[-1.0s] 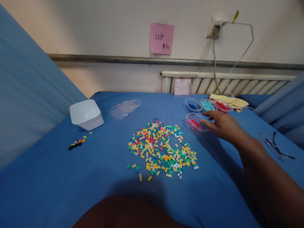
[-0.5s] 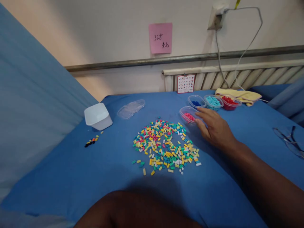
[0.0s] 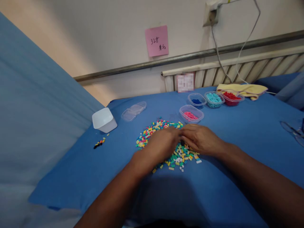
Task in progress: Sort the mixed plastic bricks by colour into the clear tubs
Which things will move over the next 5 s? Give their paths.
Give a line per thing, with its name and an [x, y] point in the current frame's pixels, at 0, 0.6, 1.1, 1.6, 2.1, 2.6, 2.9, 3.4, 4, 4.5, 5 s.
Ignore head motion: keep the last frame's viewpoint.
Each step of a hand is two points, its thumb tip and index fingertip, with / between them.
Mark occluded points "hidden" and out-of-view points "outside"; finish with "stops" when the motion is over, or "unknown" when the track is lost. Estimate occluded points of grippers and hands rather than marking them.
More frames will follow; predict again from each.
left hand: [176, 135]/[177, 138] [163, 134]/[165, 134] [165, 145]/[164, 146] [165, 143]/[165, 144] [193, 112]/[193, 108] [157, 142]/[161, 145] [157, 146]/[160, 148] [154, 137]/[156, 136] [157, 140]/[158, 142] [156, 140]/[156, 142] [155, 139]/[156, 141]
right hand: [180, 140]/[177, 139] [179, 136]/[175, 136] [181, 136]/[176, 135] [206, 110]/[202, 108] [209, 112]/[207, 111] [208, 114]/[207, 112] [208, 115]/[207, 113] [208, 116]/[207, 113] [208, 116]/[206, 114] [206, 116]/[205, 114] [205, 114]/[203, 113]

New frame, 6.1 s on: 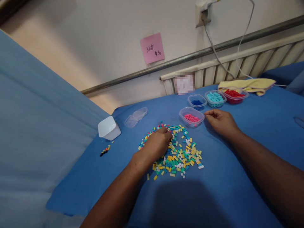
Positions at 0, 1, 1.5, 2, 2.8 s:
left hand: [167, 138]/[170, 139] [191, 142]/[180, 128] [162, 150]/[157, 137] [166, 131]/[160, 123] [159, 145]/[153, 134]

